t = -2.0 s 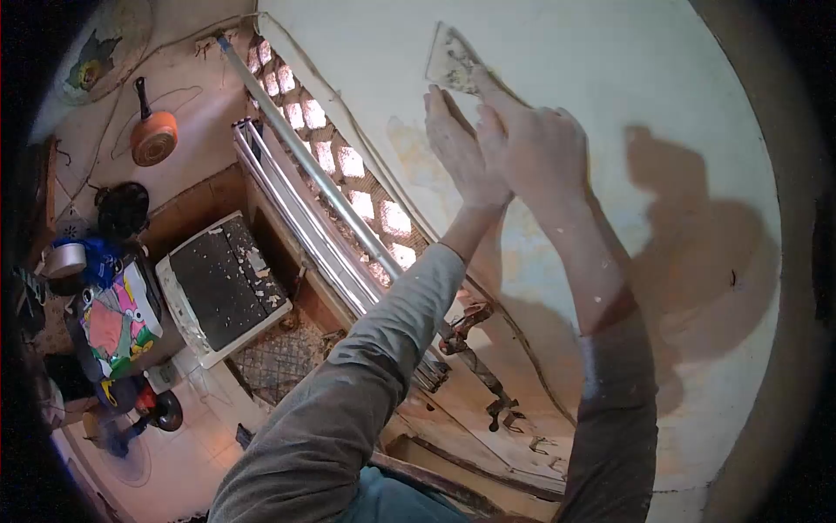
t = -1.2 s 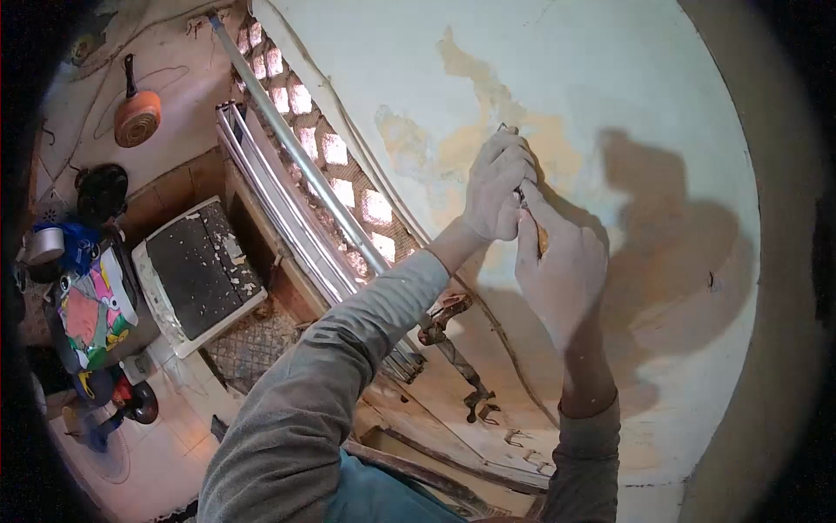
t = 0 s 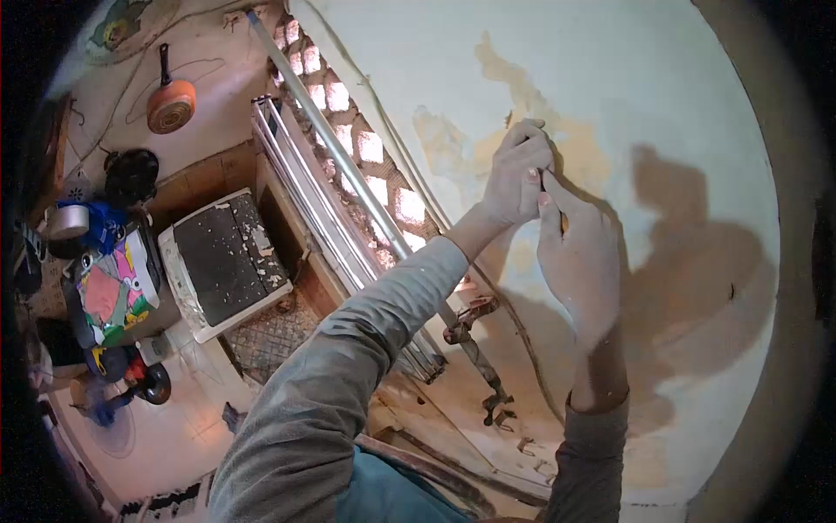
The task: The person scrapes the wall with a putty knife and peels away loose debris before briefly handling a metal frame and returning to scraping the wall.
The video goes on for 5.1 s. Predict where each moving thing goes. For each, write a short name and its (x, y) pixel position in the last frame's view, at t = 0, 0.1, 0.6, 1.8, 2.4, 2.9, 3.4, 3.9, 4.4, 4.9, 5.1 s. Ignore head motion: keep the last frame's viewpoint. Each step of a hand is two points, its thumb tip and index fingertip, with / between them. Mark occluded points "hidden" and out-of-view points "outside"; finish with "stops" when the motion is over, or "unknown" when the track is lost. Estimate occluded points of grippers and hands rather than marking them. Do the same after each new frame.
putty knife with wooden handle: (542, 183) (538, 162) (530, 157) (500, 141) (492, 136) (496, 141) (488, 133) (485, 127) (469, 130) stops
large white paint flake: hidden hidden (513, 95) (513, 95) (513, 95) (513, 95) (488, 90) (484, 91) (468, 94) stops
left hand: (541, 160)/(542, 167) (538, 147)/(538, 155) (534, 144)/(531, 150) (507, 143)/(494, 90) (487, 129)/(493, 89) (489, 132)/(485, 88) (485, 135)/(480, 86) unknown
right hand: (544, 192)/(543, 173) (543, 175)/(541, 156) (536, 172)/(532, 154) (509, 163)/(508, 140) (494, 147)/(499, 127) (504, 161)/(510, 145) (497, 150)/(505, 132) (490, 140)/(497, 125) (476, 136)/(484, 125) (472, 130)/(480, 121) (473, 127)/(481, 116)

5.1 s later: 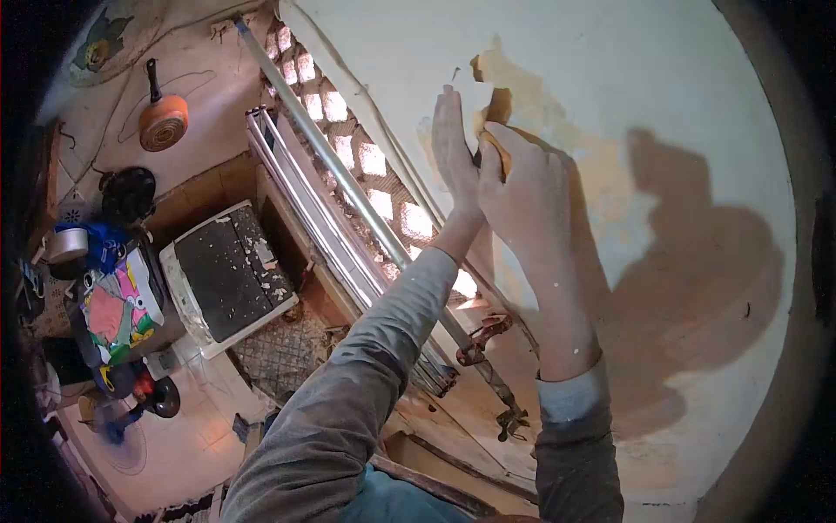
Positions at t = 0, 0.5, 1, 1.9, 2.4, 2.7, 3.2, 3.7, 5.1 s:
putty knife with wooden handle: (481, 143) (532, 273) (561, 381) (549, 454) (551, 448) (539, 443) (511, 452) (499, 459) (480, 460)
large white paint flake: (473, 105) (439, 111) (495, 306) (257, 309) (246, 322) stops
left hand: (489, 135)/(453, 93) (484, 139)/(459, 101) (489, 317)/(524, 292) (264, 335)/(281, 334) (259, 390)/(270, 396) (429, 484)/(428, 458) (430, 477)/(425, 463) (427, 471)/(416, 460) (433, 479)/(421, 466)
right hand: (486, 145)/(494, 132) (464, 187)/(470, 147) (565, 416)/(569, 389) (540, 477)/(549, 461) (538, 474)/(551, 457) (529, 467)/(540, 455) (512, 471)/(516, 456) (499, 477)/(499, 462) (492, 480)/(490, 465)

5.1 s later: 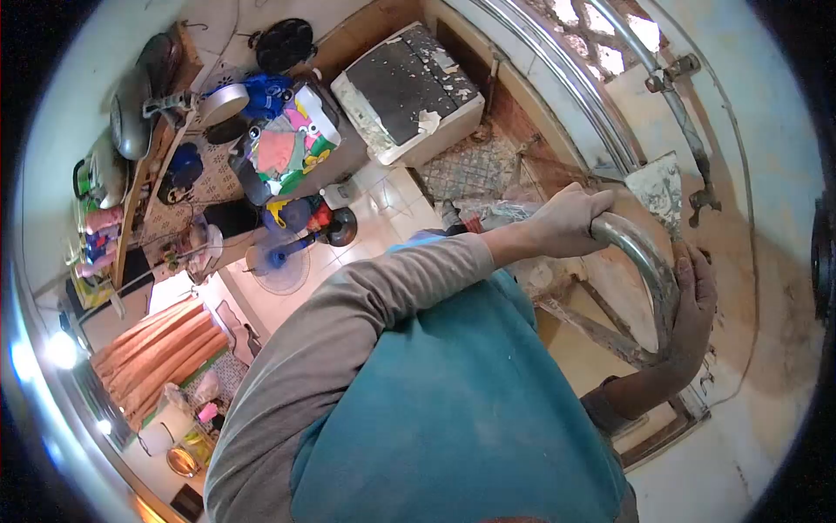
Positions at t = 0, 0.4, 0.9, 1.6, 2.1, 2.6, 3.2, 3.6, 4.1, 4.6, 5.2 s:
putty knife with wooden handle: (671, 225) (668, 226) (671, 225) (656, 218) (707, 38) outside outside outside outside outside hidden
left hand: (612, 243)/(602, 217) (604, 241)/(601, 219) (601, 243)/(602, 220) (607, 244)/(613, 225) (628, 262)/(646, 242) (643, 249)/(650, 241) (639, 248)/(652, 239) (635, 255)/(644, 243) (635, 258)/(647, 241) (631, 257)/(647, 236) (626, 249)/(647, 239)
right hand: (682, 258)/(679, 243) (684, 255)/(677, 245) (669, 282)/(687, 253) (678, 244)/(670, 237) (723, 71)/(721, 42) outside unknown

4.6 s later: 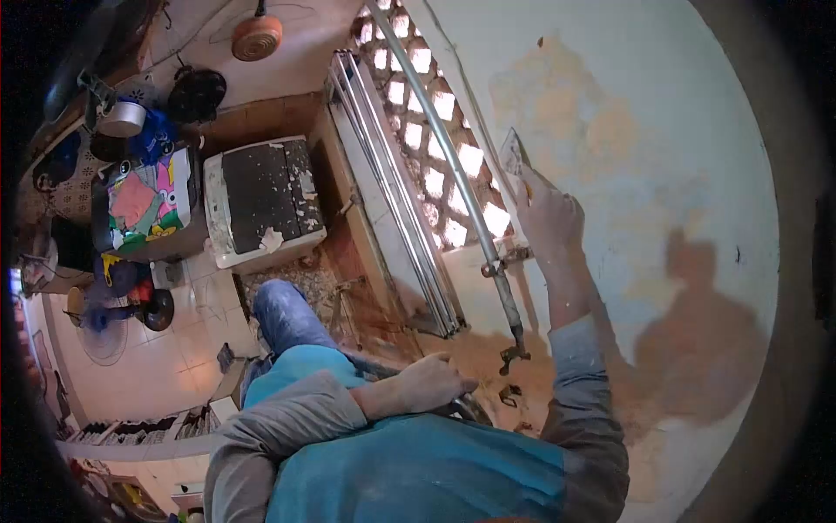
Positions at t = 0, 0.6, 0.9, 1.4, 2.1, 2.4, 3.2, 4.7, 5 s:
putty knife with wooden handle: (519, 171) (548, 96) (519, 57) (595, 159) (570, 135) (591, 142) hidden (596, 119) (595, 118)
left hand: (449, 402)/(463, 386) (444, 396)/(463, 388) (449, 396)/(460, 389) (446, 412)/(464, 394) (445, 406)/(453, 388) (512, 271)/(514, 238) (623, 182)/(627, 119) (598, 126)/(603, 91) (595, 124)/(604, 87)
right hand: (524, 183)/(530, 173) (547, 111)/(555, 98) (520, 65)/(527, 61) (592, 183)/(609, 164) (560, 140)/(562, 129) (576, 148)/(582, 141) (555, 204)/(570, 193) (558, 150)/(575, 143) (558, 145)/(579, 141)

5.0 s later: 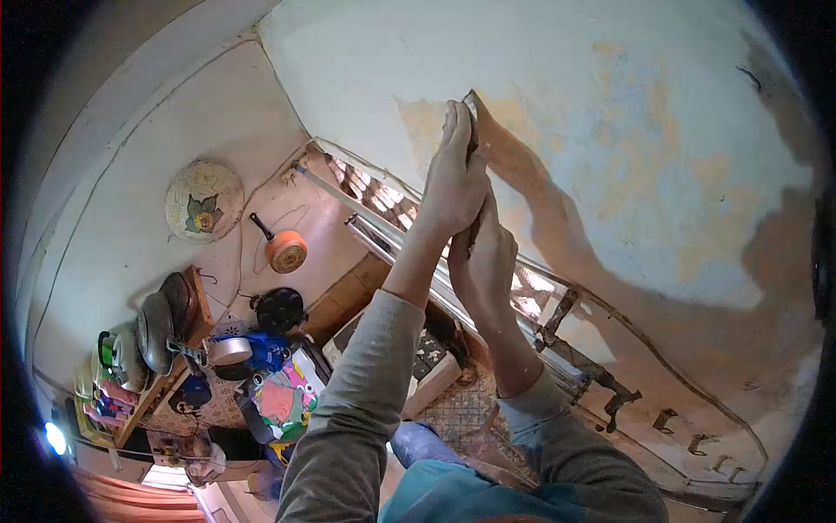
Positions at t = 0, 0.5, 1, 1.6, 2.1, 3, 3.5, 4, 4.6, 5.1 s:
putty knife with wooden handle: (474, 141) (477, 141) (480, 169) (510, 188) (516, 177) (506, 174) (496, 141) (537, 203) (519, 173) (536, 171)
left hand: (483, 144)/(456, 101) (492, 138)/(450, 81) (486, 127)/(442, 81) (557, 214)/(516, 124) (561, 223)/(522, 114) (555, 227)/(509, 109) (549, 194)/(496, 84) (573, 278)/(551, 144) (564, 248)/(536, 117) (582, 257)/(548, 120)
right hand: (458, 213)/(486, 178) (486, 202)/(503, 163) (474, 193)/(487, 160) (500, 263)/(524, 218) (501, 251)/(525, 203) (493, 235)/(517, 193) (482, 208)/(503, 177) (509, 271)/(533, 227) (502, 243)/(532, 191) (525, 245)/(545, 199)

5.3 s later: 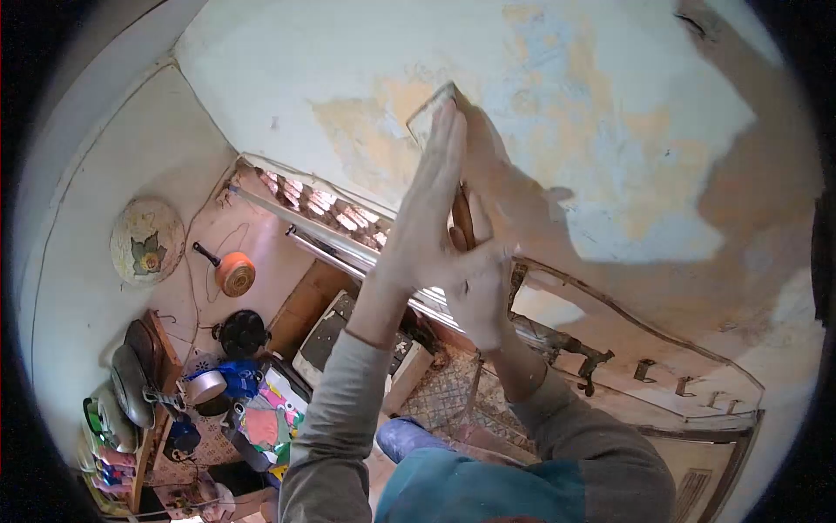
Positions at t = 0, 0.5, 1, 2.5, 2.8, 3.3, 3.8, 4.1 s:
putty knife with wooden handle: (453, 177) (474, 172) (455, 141) (509, 174) (509, 172) (510, 167) (481, 93) (541, 194)
left hand: (515, 249)/(463, 114) (532, 250)/(491, 112) (523, 229)/(468, 82) (558, 263)/(533, 109) unknown
right hand: (453, 245)/(470, 191) (465, 243)/(480, 204) (443, 245)/(455, 238) (499, 255)/(509, 250) (503, 243)/(509, 230) (504, 244)/(512, 216) (489, 186)/(489, 156) (542, 260)/(558, 211)

